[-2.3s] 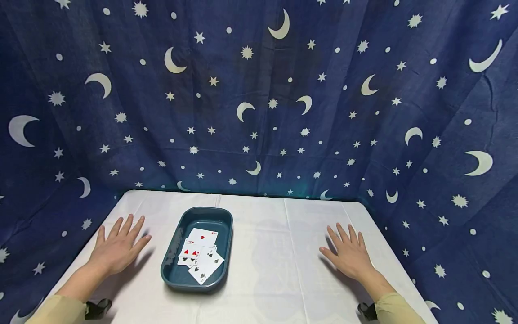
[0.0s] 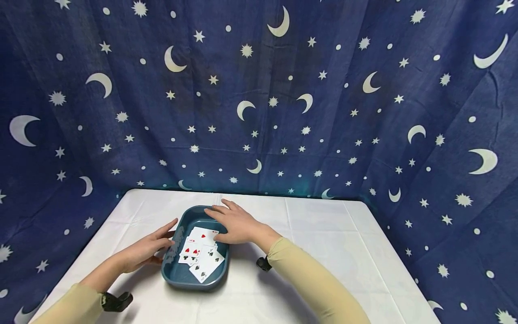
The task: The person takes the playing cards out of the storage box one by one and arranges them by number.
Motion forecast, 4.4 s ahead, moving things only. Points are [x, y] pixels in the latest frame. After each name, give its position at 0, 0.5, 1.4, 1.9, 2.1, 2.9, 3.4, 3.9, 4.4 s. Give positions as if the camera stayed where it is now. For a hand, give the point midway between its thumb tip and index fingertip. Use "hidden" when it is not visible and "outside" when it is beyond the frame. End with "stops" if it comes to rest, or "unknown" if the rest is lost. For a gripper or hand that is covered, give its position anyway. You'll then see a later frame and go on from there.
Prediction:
ace of hearts playing card: [203, 237] [203, 237] [200, 234] [203, 243] [203, 242] [205, 239] [206, 230] [218, 219] [253, 207]
right hand: [210, 225] [206, 230] [206, 246] [202, 242] [205, 242] [206, 239] [209, 229] [222, 218] [257, 207]

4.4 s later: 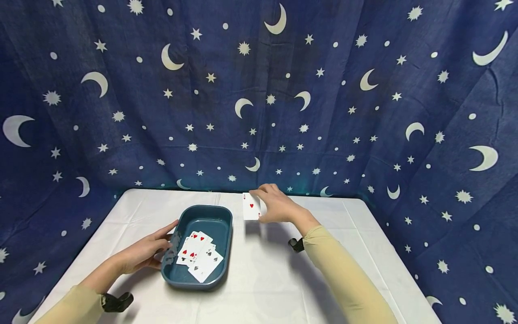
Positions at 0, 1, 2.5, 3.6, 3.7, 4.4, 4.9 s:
ace of hearts playing card: [252, 206] [280, 224] [278, 228] stops
right hand: [256, 206] [284, 225] [281, 230] [262, 213] [256, 214] [210, 232] [198, 243]

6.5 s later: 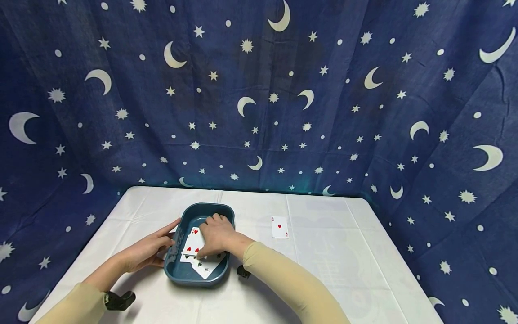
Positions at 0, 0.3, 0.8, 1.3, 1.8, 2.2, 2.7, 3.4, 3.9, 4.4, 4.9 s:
four of hearts playing card: [195, 242] [196, 239] [203, 230] [215, 218] [241, 212] [260, 222] [276, 237] [283, 255] [282, 259] stops
right hand: [200, 245] [200, 242] [205, 231] [219, 218] [245, 214] [264, 223] [280, 238] [288, 256] [287, 259] stops

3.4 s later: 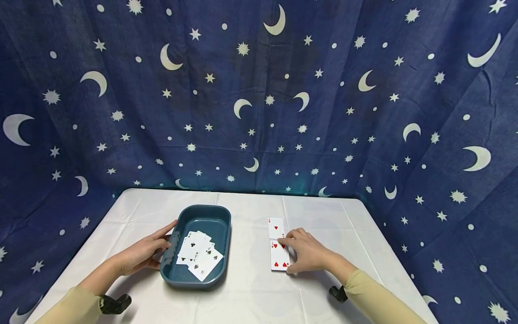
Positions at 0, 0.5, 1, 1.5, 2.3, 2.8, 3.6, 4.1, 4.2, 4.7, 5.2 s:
right hand: [284, 257] [284, 260] [284, 261] [283, 263] [283, 259] [272, 238] [211, 232] [199, 242] [197, 243] [195, 246] [196, 249]

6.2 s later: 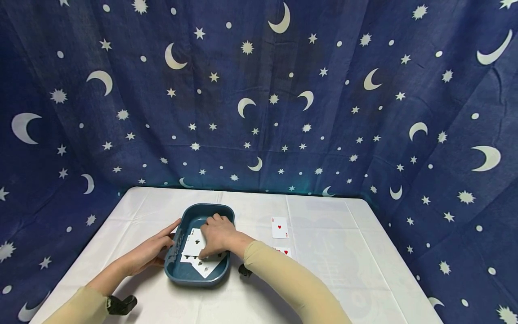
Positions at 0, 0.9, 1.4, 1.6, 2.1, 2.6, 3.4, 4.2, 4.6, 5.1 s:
ace of clubs playing card: [197, 242] [236, 215] [269, 211] [282, 212] [303, 219] [309, 228] stops
right hand: [201, 247] [239, 216] [273, 213] [286, 214] [307, 219] [313, 230] [313, 232] [314, 230] [310, 223] [293, 215]

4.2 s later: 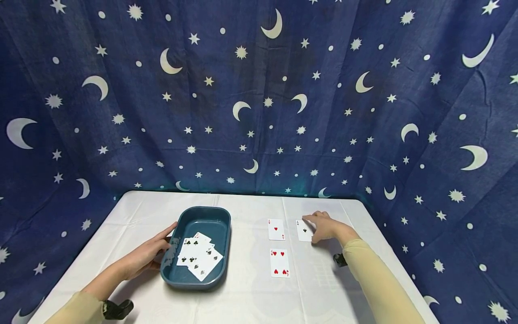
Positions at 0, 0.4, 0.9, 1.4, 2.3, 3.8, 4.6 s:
right hand: [310, 231] [306, 224] [288, 216] [260, 218] [214, 228] [191, 255] [192, 253]

